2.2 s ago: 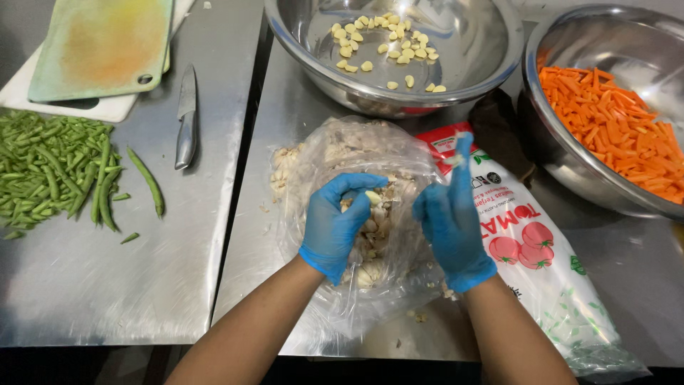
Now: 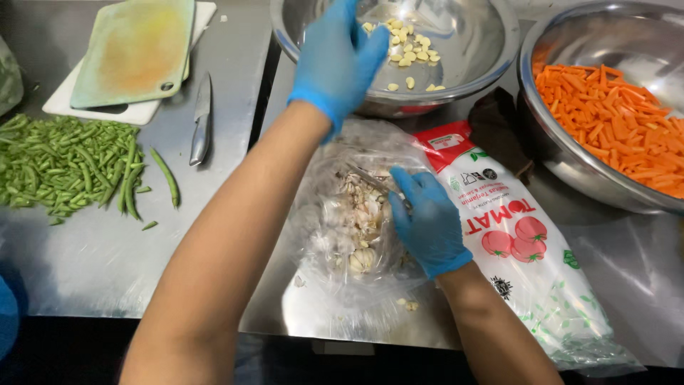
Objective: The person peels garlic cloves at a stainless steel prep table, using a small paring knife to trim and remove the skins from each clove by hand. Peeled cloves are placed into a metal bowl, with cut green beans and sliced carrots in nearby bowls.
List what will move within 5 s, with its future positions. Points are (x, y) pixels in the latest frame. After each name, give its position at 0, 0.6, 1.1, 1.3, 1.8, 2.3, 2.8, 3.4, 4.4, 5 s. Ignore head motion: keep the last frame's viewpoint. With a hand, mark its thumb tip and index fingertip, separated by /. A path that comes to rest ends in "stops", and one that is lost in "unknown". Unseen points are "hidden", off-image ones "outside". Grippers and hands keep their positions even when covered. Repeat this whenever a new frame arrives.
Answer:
small steel paring knife: (383, 188) (401, 205) (418, 220) (426, 226) (426, 226) (426, 226) (429, 209) (432, 190) (329, 166) (325, 176)
garlic clove: hidden hidden hidden hidden hidden hidden hidden hidden (341, 165) (337, 183)
left hand: outside (385, 234)/(399, 173) (414, 239)/(443, 179) (395, 205)/(382, 145) (450, 206)/(450, 191) (424, 201)/(409, 204) (439, 209)/(436, 196) (423, 273)/(427, 262) (341, 160)/(339, 156) (337, 173)/(339, 166)
right hand: (390, 188)/(390, 163) (395, 221)/(396, 217) (407, 217)/(410, 212) (463, 198)/(446, 160) (473, 237)/(432, 158) (433, 167)/(446, 135) (419, 229)/(431, 218) (415, 218)/(418, 224) (351, 182)/(353, 159) (348, 188)/(350, 175)

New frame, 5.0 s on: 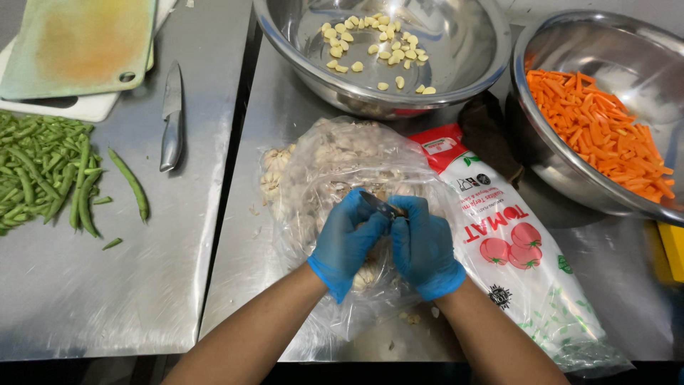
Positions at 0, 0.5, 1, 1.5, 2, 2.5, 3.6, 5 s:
small steel paring knife: (389, 210) (412, 210) (415, 209) (421, 193) (387, 208) (383, 207) (393, 211) (470, 201)
garlic clove: (397, 215) (389, 212) (380, 206) (374, 194) (372, 194) (373, 196) (369, 191) (430, 77)
left hand: (398, 203)/(398, 195) (397, 194)/(392, 185) (407, 203)/(403, 185) (394, 191)/(400, 166) (386, 189)/(397, 165) (382, 192)/(391, 181) (379, 185)/(385, 160) (454, 172)/(456, 105)
right hand: (397, 215)/(397, 199) (422, 199)/(397, 209) (428, 203)/(406, 225) (438, 197)/(425, 172) (397, 222)/(384, 182) (396, 225)/(382, 189) (401, 207)/(381, 199) (461, 199)/(426, 186)

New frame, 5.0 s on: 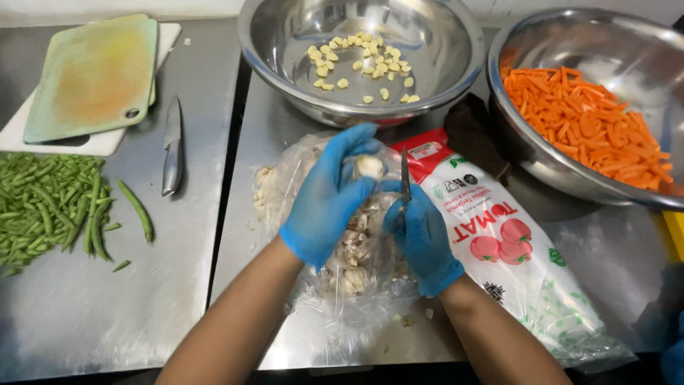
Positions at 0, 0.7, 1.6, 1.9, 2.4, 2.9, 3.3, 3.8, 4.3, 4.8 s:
small steel paring knife: (406, 198) (376, 228) (361, 237) (387, 213) (350, 224) (352, 221) (350, 232) (373, 226) (368, 229) (383, 217)
garlic clove: (369, 167) (339, 209) (343, 231) (353, 224) (346, 219) (351, 225) (348, 235) (354, 224) (351, 222) (342, 209)
left hand: (382, 173)/(380, 116) (345, 213)/(353, 194) (351, 228)/(368, 228) (346, 225)/(358, 221) (339, 222)/(346, 220) (344, 229)/(348, 222) (346, 243)/(350, 235) (349, 228)/(339, 217) (351, 230)/(354, 214) (343, 207)/(353, 202)
right hand: (412, 197)/(385, 189) (356, 231)/(353, 206) (355, 240)/(349, 228) (367, 223)/(361, 214) (360, 231)/(353, 209) (364, 234)/(351, 217) (361, 242)/(352, 233) (376, 220)/(362, 230) (372, 221)/(359, 224) (389, 201)/(367, 217)

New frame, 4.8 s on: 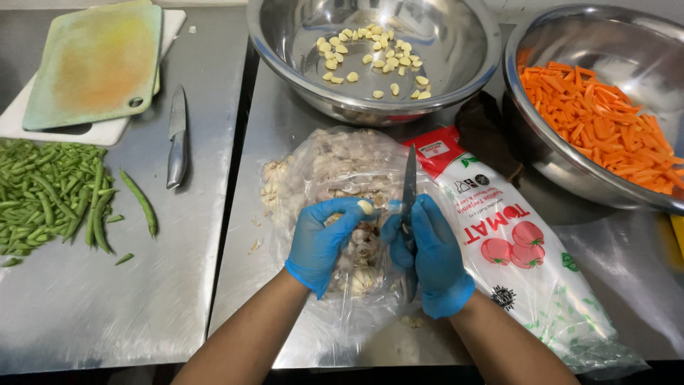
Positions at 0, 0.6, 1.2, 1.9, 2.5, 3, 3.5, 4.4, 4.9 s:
small steel paring knife: (408, 216) (365, 218) (375, 211) (365, 214) (362, 213) (376, 215) (375, 223) (403, 215) (370, 216)
left hand: (367, 205)/(377, 199) (358, 209)/(369, 207) (361, 210)/(372, 205) (357, 206)/(369, 204) (354, 207)/(367, 206) (363, 207)/(371, 202) (356, 206)/(360, 201) (360, 210)/(366, 199) (360, 215)/(367, 210)
right hand: (415, 199)/(390, 216) (379, 234)/(368, 195) (385, 228)/(371, 196) (379, 232)/(370, 199) (376, 233)/(365, 196) (389, 228)/(374, 206) (382, 227)/(364, 211) (409, 203)/(393, 183) (384, 228)/(374, 202)

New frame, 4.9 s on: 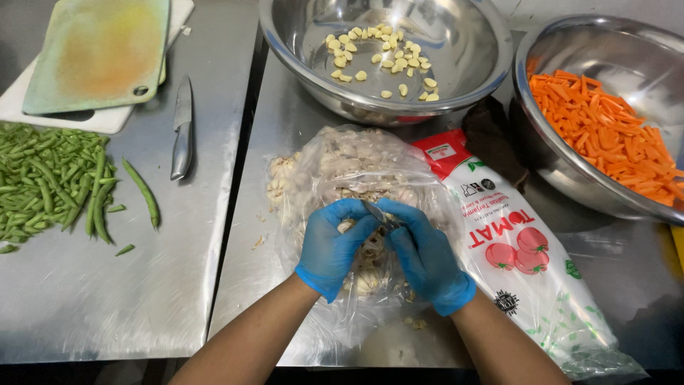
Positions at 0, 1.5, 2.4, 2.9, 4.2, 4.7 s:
small steel paring knife: (385, 219) (377, 220) (381, 216) (372, 227) (392, 215) (398, 218)
garlic clove: (385, 216) (382, 216) (378, 208) (377, 221) (381, 219) (372, 205)
left hand: (377, 219)/(384, 214) (369, 218)/(374, 208) (375, 211)/(380, 197) (363, 215)/(379, 200) (384, 212)/(389, 203) (381, 192)/(383, 185)
right hand: (398, 232)/(389, 206) (391, 236)/(387, 205) (394, 233)/(394, 191) (388, 242)/(385, 196) (401, 231)/(386, 209) (410, 214)/(396, 239)

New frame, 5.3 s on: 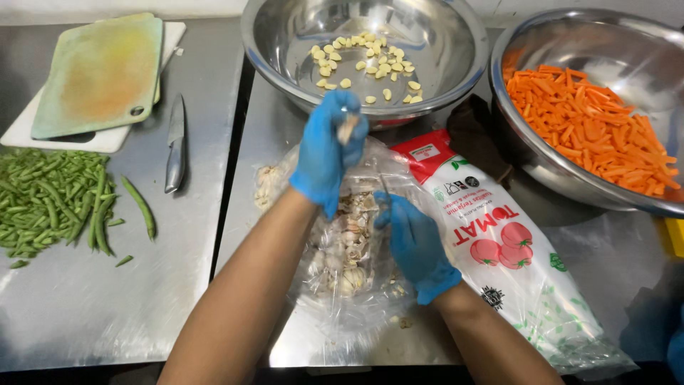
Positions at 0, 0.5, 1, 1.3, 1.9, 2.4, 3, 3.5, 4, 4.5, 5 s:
small steel paring knife: (390, 203) (336, 224) (365, 220) (347, 224) (340, 230) (343, 222) (376, 228) (373, 220) (375, 222) (380, 217) (338, 220)
garlic clove: (347, 128) (336, 210) (338, 217) (340, 215) (347, 224) (351, 228) (355, 234) (349, 215) (350, 215) (333, 201) (332, 203)
left hand: (348, 64)/(369, 81) (328, 193)/(341, 183) (335, 218)/(349, 208) (333, 226)/(345, 220) (340, 237)/(350, 226) (348, 244)/(345, 231) (354, 243)/(360, 225) (340, 219)/(340, 205) (352, 222)/(356, 209) (330, 197)/(340, 191) (331, 222)/(328, 192)
right hand: (395, 210)/(380, 195) (356, 233)/(352, 199) (352, 228)/(354, 208) (356, 230)/(346, 202) (352, 236)/(351, 212) (353, 227)/(353, 221) (387, 217)/(366, 228) (384, 207)/(364, 216) (391, 207)/(360, 218) (397, 200)/(364, 213) (352, 230)/(349, 189)

